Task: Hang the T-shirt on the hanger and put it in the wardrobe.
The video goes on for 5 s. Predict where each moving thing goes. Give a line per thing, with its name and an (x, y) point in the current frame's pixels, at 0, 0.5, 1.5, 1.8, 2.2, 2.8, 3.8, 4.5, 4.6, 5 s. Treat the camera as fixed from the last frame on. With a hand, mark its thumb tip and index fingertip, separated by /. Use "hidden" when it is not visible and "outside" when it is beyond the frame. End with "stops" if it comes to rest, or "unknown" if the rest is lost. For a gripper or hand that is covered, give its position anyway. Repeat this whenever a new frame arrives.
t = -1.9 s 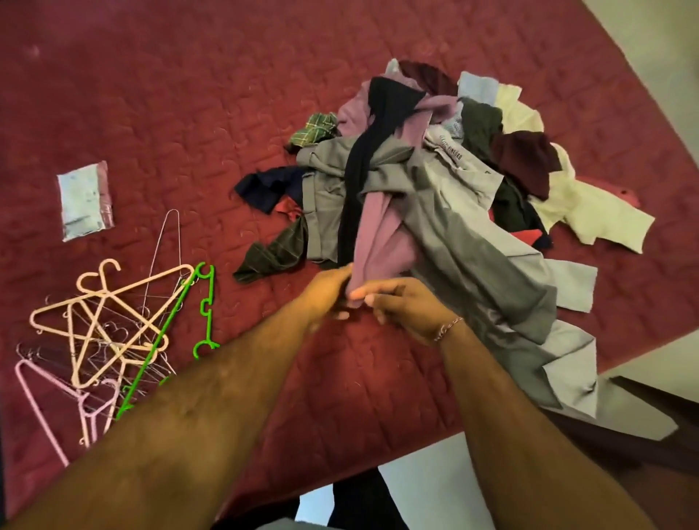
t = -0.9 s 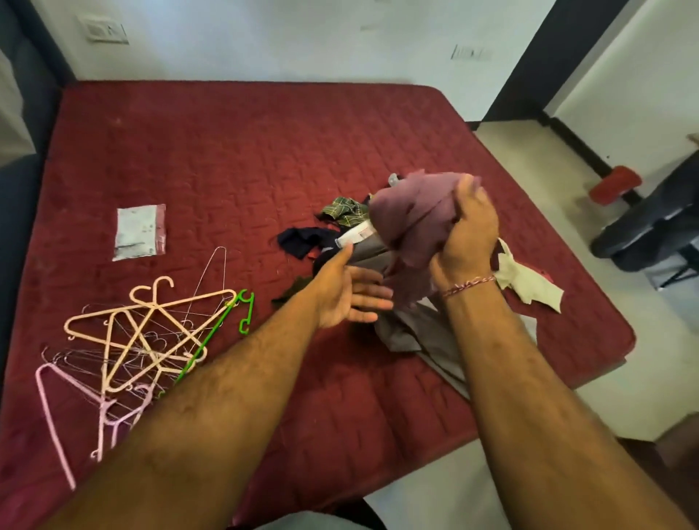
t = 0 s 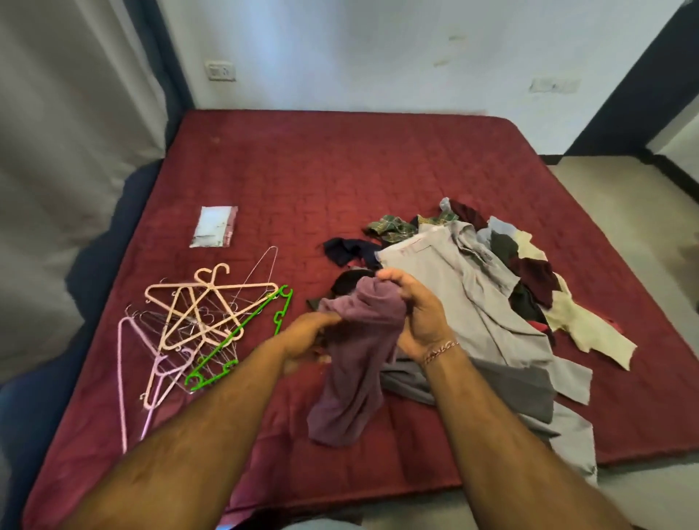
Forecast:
mauve T-shirt: (358, 350) (353, 381) (245, 349) (225, 352) (199, 354) (227, 312) (330, 353) (349, 365) stops
green plastic hanger: (246, 337) (246, 337) (246, 337) (246, 337) (246, 337) (246, 337) (246, 337) (246, 337) (254, 332) (258, 347)
left hand: (348, 321)/(347, 327) (346, 309)/(351, 314) (157, 292)/(162, 283) (208, 314)/(196, 251) (194, 277)/(199, 277) (154, 230)/(154, 248) (254, 299)/(266, 303) (260, 341)/(259, 335) (254, 345)/(257, 337) (249, 369)/(254, 349)
right hand: (388, 289)/(374, 278) (323, 328)/(317, 332) (266, 297)/(251, 292) (207, 279)/(192, 286) (188, 295)/(201, 290) (279, 298)/(277, 307) (383, 326)/(378, 335) (298, 345)/(302, 339) (281, 352)/(286, 350) (265, 361)/(277, 346)

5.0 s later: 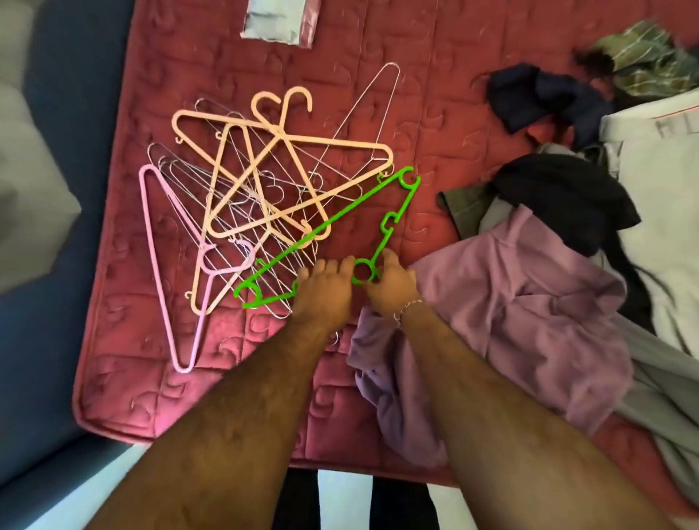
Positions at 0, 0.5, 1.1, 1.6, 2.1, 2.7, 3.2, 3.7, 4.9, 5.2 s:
mauve T-shirt: (497, 328) (497, 328) (466, 337) (496, 357) (551, 390) (507, 361) (509, 356) (554, 367) hidden hidden
green plastic hanger: (344, 243) (306, 170) (499, 248) (520, 232) (616, 288) (616, 296) (612, 303) outside hidden hidden
left hand: (339, 294)/(346, 260) (328, 163)/(311, 172) (557, 240)/(513, 238) (596, 217)/(547, 214) (670, 321)/(618, 306) (535, 273)/(505, 246) (513, 220)/(525, 225) (595, 211)/(624, 211) unknown
right hand: (362, 285)/(380, 259) (399, 232)/(407, 223) (560, 341)/(568, 319) (618, 362)/(622, 352) outside (674, 328)/(665, 334) (670, 348)/(669, 352) outside unknown

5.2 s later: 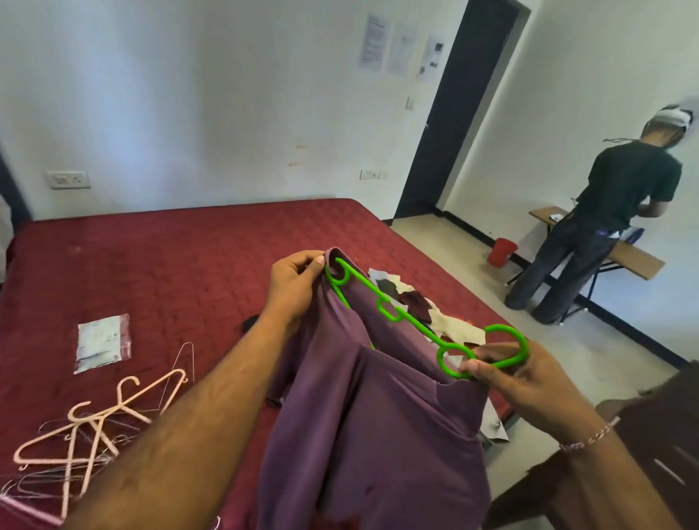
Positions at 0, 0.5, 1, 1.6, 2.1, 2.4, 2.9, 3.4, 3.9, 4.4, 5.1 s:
mauve T-shirt: (371, 421) (426, 423) (441, 434) (482, 462) (509, 484) (480, 478) (459, 461) (428, 450) (435, 441) (521, 386) hidden
green plastic hanger: (421, 328) (483, 347) (498, 357) (550, 379) (530, 385) (495, 388) (481, 365) (471, 351) (480, 312) (621, 239) hidden
left hand: (321, 262)/(329, 261) (365, 276)/(375, 273) (370, 281)/(382, 276) (393, 270)/(401, 271) (398, 308)/(393, 321) (383, 354)/(383, 366) (373, 314)/(366, 322) (433, 318)/(415, 333) (443, 319)/(438, 314) (571, 242)/(571, 240) unknown
right hand: (466, 362)/(459, 360) (540, 389)/(533, 390) (564, 405)/(552, 404) (616, 416)/(594, 407) (563, 391)/(565, 398) (527, 395)/(533, 405) (492, 374)/(480, 373) (467, 356)/(474, 366) (515, 334)/(515, 329) outside unknown

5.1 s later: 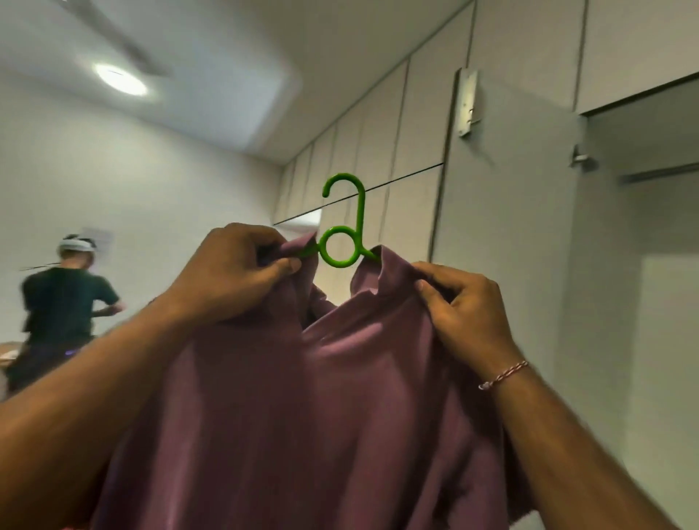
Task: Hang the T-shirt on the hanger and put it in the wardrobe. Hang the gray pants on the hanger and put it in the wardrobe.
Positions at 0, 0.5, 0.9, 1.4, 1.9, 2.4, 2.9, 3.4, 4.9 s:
mauve T-shirt: (328, 410) (623, 382) outside outside outside outside outside hidden hidden
green plastic hanger: (341, 247) (620, 227) outside outside outside outside hidden hidden hidden
left hand: (295, 261)/(288, 266) (570, 239)/(560, 244) (691, 251)/(671, 252) outside outside outside (668, 529)/(664, 490) outside outside
right hand: (416, 284)/(407, 265) outside outside outside outside outside outside/(695, 512) outside outside

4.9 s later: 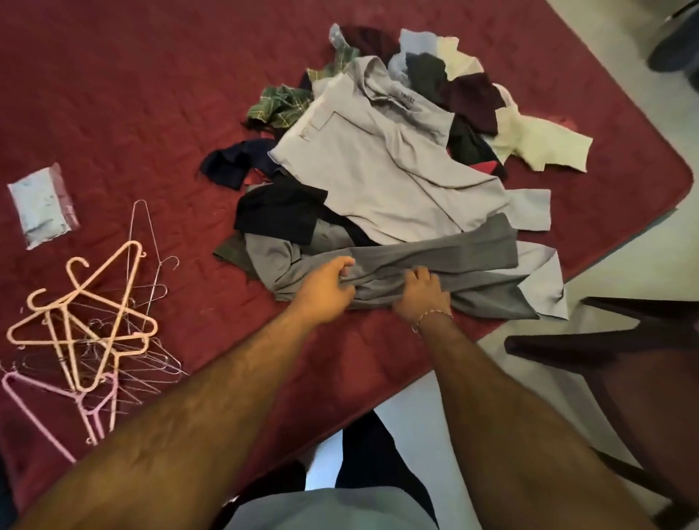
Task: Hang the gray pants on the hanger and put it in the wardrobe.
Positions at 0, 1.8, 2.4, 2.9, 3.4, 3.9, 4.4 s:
dark gray pants: (388, 273) hidden outside hidden hidden hidden hidden
right hand: (399, 300)/(406, 278) outside outside unknown

